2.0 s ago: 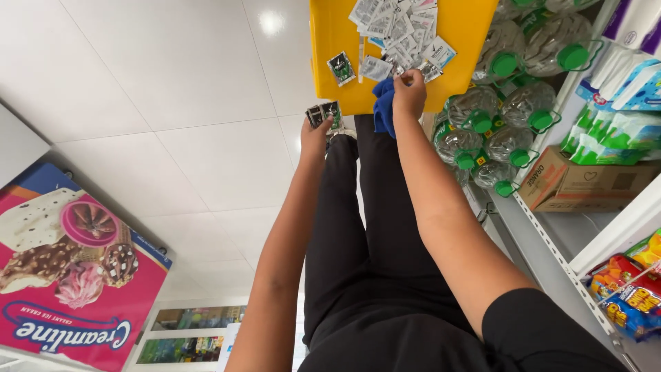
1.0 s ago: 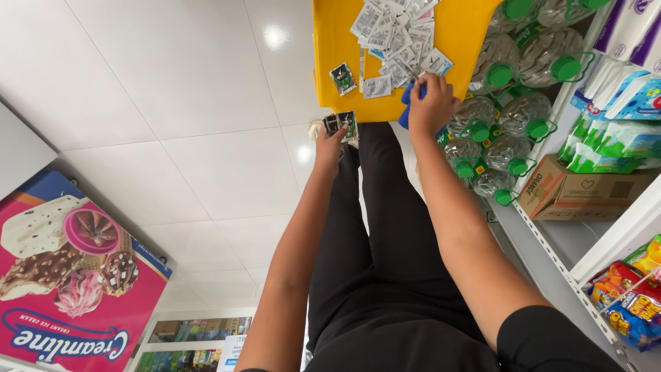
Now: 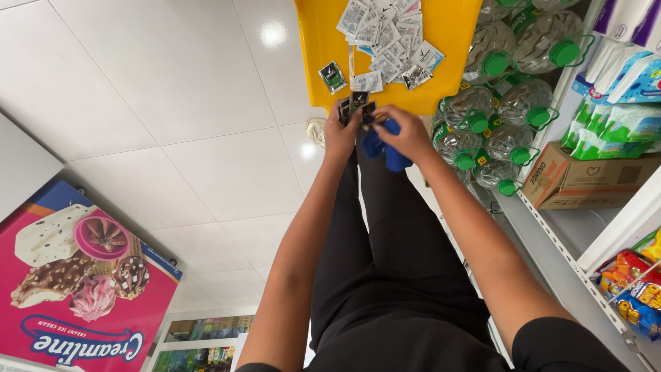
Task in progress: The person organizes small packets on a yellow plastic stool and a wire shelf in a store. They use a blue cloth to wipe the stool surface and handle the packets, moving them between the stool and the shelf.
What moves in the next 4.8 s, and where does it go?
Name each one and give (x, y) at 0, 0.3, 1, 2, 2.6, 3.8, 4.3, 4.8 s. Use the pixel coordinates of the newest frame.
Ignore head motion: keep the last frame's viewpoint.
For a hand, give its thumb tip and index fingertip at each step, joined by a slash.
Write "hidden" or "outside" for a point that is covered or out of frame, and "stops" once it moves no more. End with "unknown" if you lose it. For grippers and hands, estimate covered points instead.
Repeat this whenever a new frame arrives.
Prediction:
blue cloth: (387, 145) (415, 140) (401, 151) (379, 134) (388, 139) (366, 100) (350, 109) (369, 153)
bunch of dark sachets: (351, 107) (345, 105) (342, 106) (334, 106) (335, 113) (309, 127) (305, 124) (299, 147)
black and green sachet: (333, 77) (333, 77) (333, 77) (333, 77) (333, 77) (333, 77) (327, 79) (327, 125)
black and purple sachet: (368, 112) (364, 103) (352, 108) hidden hidden hidden hidden hidden
black and green sachet: (415, 76) (413, 78) (393, 106) (363, 103) (372, 104) (346, 67) hidden hidden
left hand: (359, 108)/(349, 98) (351, 108)/(338, 97) (336, 109)/(329, 94) (343, 108)/(337, 104) (347, 106)/(340, 102) (324, 126)/(316, 123) (316, 123)/(317, 117) (282, 124)/(298, 126)
right hand: (374, 127)/(373, 114) (407, 120)/(402, 89) (397, 137)/(395, 115) (368, 107)/(371, 106) (378, 109)/(387, 117) (356, 71)/(370, 81) (340, 87)/(358, 68) (340, 138)/(341, 122)

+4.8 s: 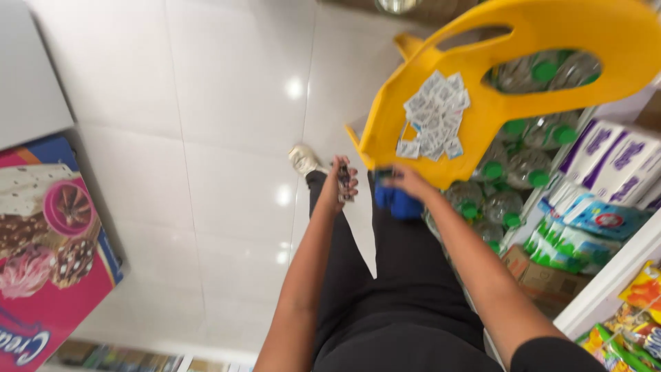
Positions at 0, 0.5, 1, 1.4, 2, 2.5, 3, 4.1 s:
blue cloth: (398, 200) (307, 212) (145, 221) (58, 190) hidden hidden hidden hidden
bunch of dark sachets: (344, 178) (270, 148) (84, 172) outside hidden hidden hidden outside
left hand: (338, 155)/(348, 160) (276, 128)/(264, 109) (50, 163)/(87, 143) outside unknown
right hand: (379, 181)/(380, 167) (273, 196)/(271, 175) (71, 203)/(75, 174) outside unknown

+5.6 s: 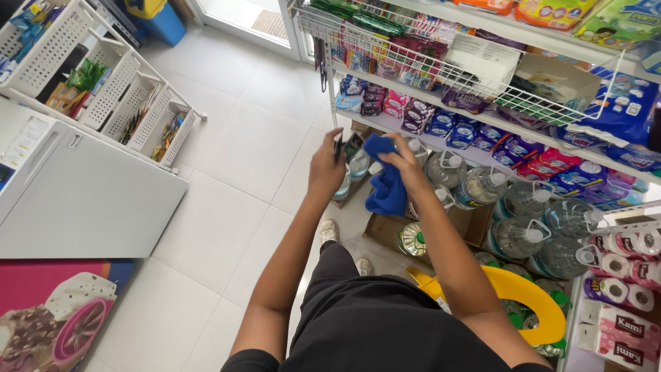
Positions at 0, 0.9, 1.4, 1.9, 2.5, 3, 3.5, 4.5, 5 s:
blue cloth: (385, 181) (367, 152) (359, 133) (366, 148) (439, 190) (544, 76) (516, 66) (399, 170) (396, 204)
bunch of dark sachets: (346, 148) (335, 91) (331, 83) (346, 114) (402, 164) (401, 106) (409, 79) (384, 162) (379, 194)
left hand: (343, 156)/(341, 131) (330, 98)/(334, 86) (330, 91)/(333, 75) (353, 120)/(349, 107) (405, 172)/(402, 167) (415, 97)/(398, 100) (414, 78)/(413, 79) (395, 169)/(397, 163) (388, 199)/(389, 195)
right hand: (376, 158)/(378, 140) (347, 116)/(318, 92) (339, 92)/(310, 95) (356, 124)/(342, 98) (422, 173)/(425, 166) (485, 58)/(489, 62) (456, 64)/(461, 62) (389, 143)/(394, 144) (386, 173)/(388, 179)

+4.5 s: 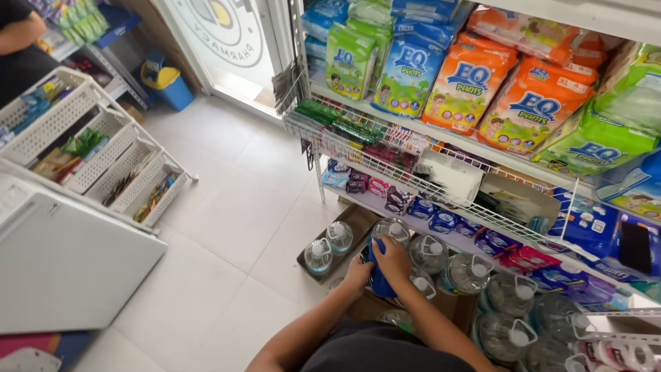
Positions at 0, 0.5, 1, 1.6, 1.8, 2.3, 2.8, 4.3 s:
blue cloth: (380, 269) (376, 303) (361, 304) (364, 275) (373, 260) (353, 186) (355, 154) (361, 137)
bunch of dark sachets: (366, 256) (359, 287) (346, 288) (350, 260) (349, 246) (341, 188) (335, 156) (326, 144)
left hand: (376, 266)/(378, 259) (368, 294)/(369, 289) (354, 294)/(354, 287) (359, 267)/(358, 259) (355, 248)/(350, 244) (351, 184)/(351, 174) (346, 152)/(347, 143) (330, 143)/(330, 131)
right hand: (371, 241)/(377, 240) (367, 269)/(369, 273) (351, 272)/(357, 280) (357, 245)/(361, 247) (370, 228)/(373, 231) (342, 158)/(348, 161) (348, 117)/(351, 127) (372, 86)/(370, 95)

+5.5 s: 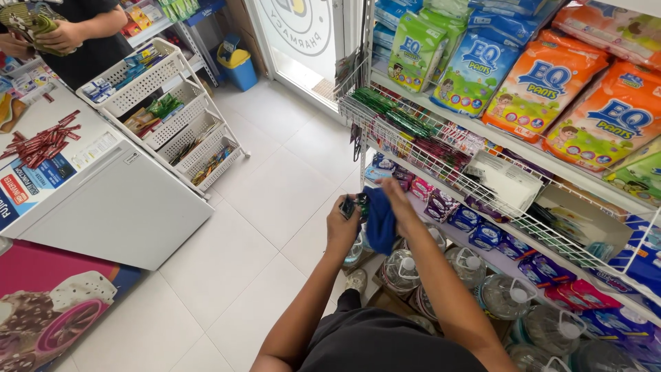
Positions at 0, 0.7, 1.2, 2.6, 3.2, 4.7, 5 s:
blue cloth: (379, 220) (469, 245) (513, 244) (550, 210) (532, 199) (368, 253) (365, 249)
bunch of dark sachets: (354, 207) (408, 198) (425, 210) (419, 213) (422, 200) (349, 196) (348, 195)
left hand: (360, 207)/(358, 198) (418, 204)/(410, 190) (441, 220)/(442, 217) (431, 218)/(431, 220) (431, 193)/(436, 195) (344, 204)/(352, 188) (344, 203)/(349, 188)
right hand: (381, 179)/(371, 182) (452, 206)/(456, 214) (494, 210)/(496, 211) (495, 189)/(494, 183) (489, 173)/(489, 173) (344, 245)/(333, 209) (342, 239)/(331, 203)

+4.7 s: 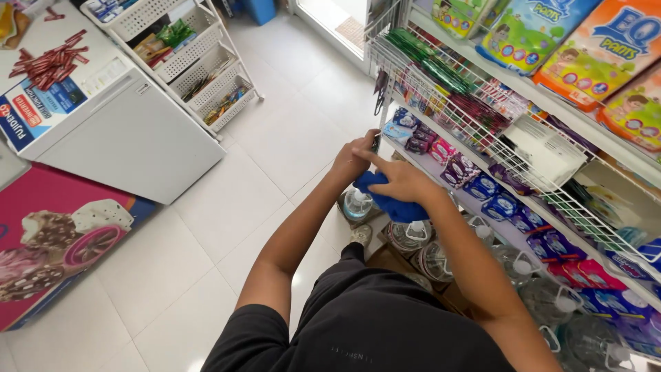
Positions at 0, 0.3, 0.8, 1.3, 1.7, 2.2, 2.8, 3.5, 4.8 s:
blue cloth: (393, 200) (389, 196) (424, 170) (504, 170) (514, 202) (548, 168) (581, 162) (561, 151) (474, 211)
bunch of dark sachets: (375, 142) (374, 140) (407, 153) (473, 153) (479, 164) (489, 147) (455, 161) (484, 159) (455, 206)
left hand: (369, 150)/(379, 133) (369, 149)/(376, 133) (418, 154)/(422, 141) (472, 155)/(478, 145) (483, 175)/(497, 165) (493, 151)/(501, 138) (467, 150)/(463, 155) (489, 157)/(486, 157) (466, 214)/(470, 196)
right hand: (368, 189)/(360, 152) (367, 184)/(358, 146) (418, 149)/(427, 132) (532, 140)/(526, 146) (496, 173)/(502, 162) (544, 153)/(548, 137) (531, 142)/(529, 131) (561, 115)/(575, 110) (478, 195)/(486, 188)

